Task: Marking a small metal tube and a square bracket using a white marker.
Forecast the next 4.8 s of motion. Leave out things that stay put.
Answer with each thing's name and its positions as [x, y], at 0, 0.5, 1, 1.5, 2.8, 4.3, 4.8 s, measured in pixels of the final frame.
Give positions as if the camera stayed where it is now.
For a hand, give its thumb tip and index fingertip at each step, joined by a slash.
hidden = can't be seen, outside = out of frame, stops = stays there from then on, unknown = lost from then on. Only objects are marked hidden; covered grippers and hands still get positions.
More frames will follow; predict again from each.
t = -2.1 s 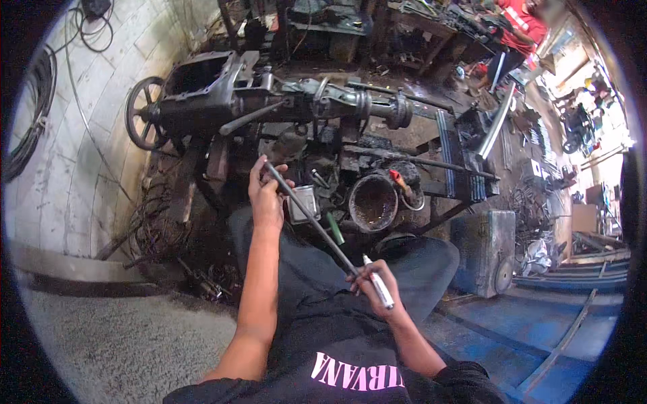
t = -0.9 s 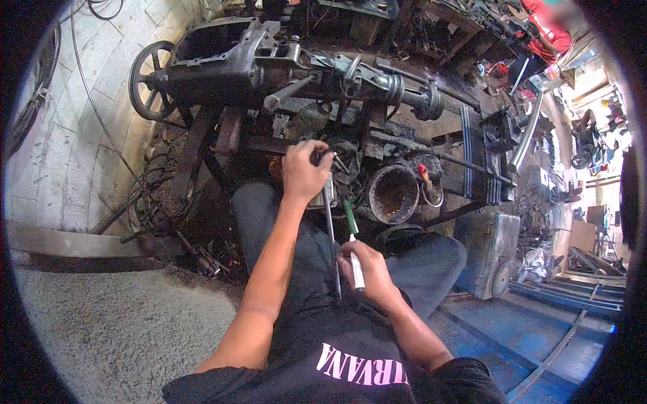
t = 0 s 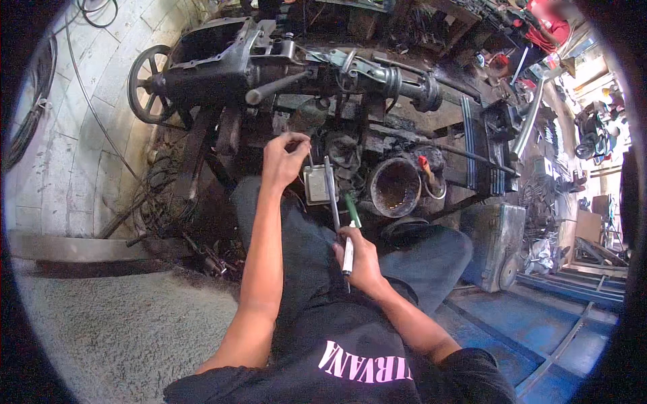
white marker: [349, 251] [335, 240] [333, 245] [373, 206] [363, 188] [366, 212] [368, 202]
small shiny metal tube: [309, 157] [327, 168] [327, 169] [327, 169] [330, 171] hidden [330, 175]
left hand: [307, 144]/[308, 141] [322, 161]/[326, 157] [321, 162]/[326, 156] [321, 161]/[325, 156] [324, 160]/[328, 156] [329, 151]/[326, 147] [329, 160]/[324, 159]
right hand: [336, 248]/[341, 231] [340, 247]/[343, 226] [339, 248]/[341, 232] [352, 203]/[354, 194] [342, 185]/[344, 182] [350, 202]/[351, 194] [349, 195]/[350, 187]

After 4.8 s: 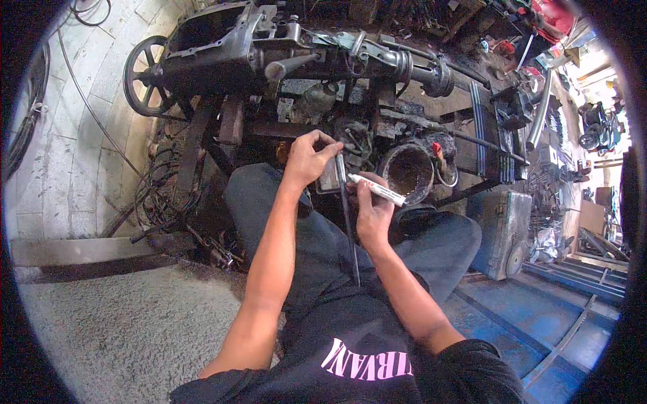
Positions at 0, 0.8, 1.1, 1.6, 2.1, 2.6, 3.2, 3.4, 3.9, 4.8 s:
white marker: [379, 190] [376, 186] [374, 188] [374, 187] [376, 187] [371, 194] [372, 192] [372, 190] [369, 195] [369, 206]
right hand: [360, 183]/[360, 174] [356, 180]/[356, 175] [355, 181]/[355, 175] [355, 182]/[356, 174] [357, 181]/[357, 174] [352, 186]/[354, 176] [351, 186]/[354, 176] [353, 185]/[355, 177] [347, 188]/[349, 178] [351, 202]/[352, 187]

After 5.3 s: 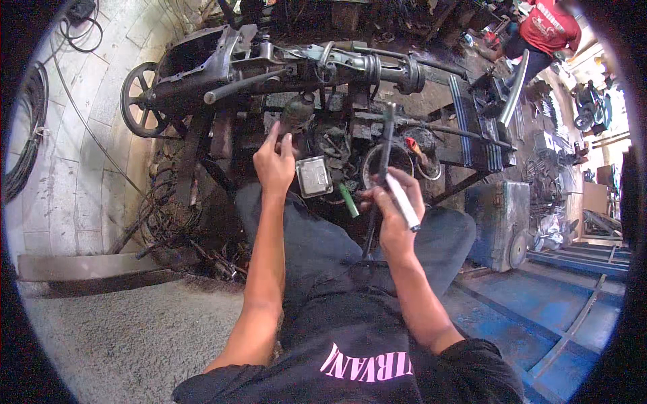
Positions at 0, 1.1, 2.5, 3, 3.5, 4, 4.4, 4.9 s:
long dark metal rod: [380, 182] [334, 219] stops
white marker: [402, 201] [377, 223] [351, 228] [352, 231] [353, 231] [353, 230] [353, 229] [356, 223]
small shiny metal tube: hidden hidden [312, 159] [319, 170] stops
left hand: [292, 140]/[284, 124] [333, 194]/[333, 204] [304, 152]/[303, 149] [309, 162]/[311, 156] [310, 161]/[314, 156] stops
right hand: [376, 190]/[386, 170] [358, 217]/[363, 203] [337, 225]/[341, 208] [337, 225]/[341, 210] [339, 226]/[341, 210] [338, 226]/[340, 209] [336, 230]/[339, 211] [340, 217]/[343, 201]

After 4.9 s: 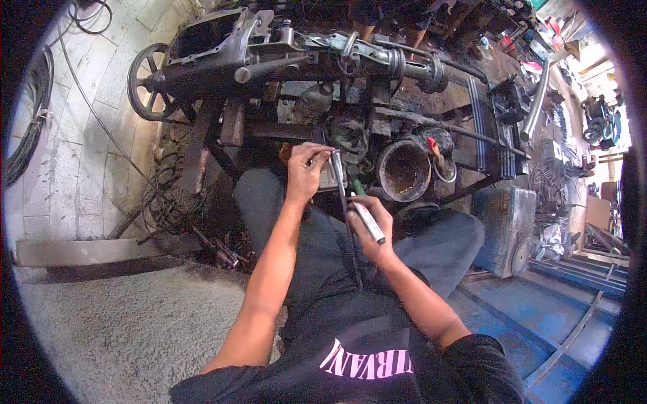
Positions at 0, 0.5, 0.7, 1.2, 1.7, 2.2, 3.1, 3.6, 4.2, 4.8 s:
white marker: [368, 220] [373, 190] [370, 188] [367, 188] [370, 190] [367, 191] [369, 208] [372, 200] stops
right hand: [352, 213]/[356, 197] [353, 183]/[352, 177] [349, 184]/[350, 180] [347, 185]/[349, 179] [350, 185]/[352, 181] [348, 185]/[349, 179] [352, 199]/[354, 191] [351, 192]/[354, 184] stops

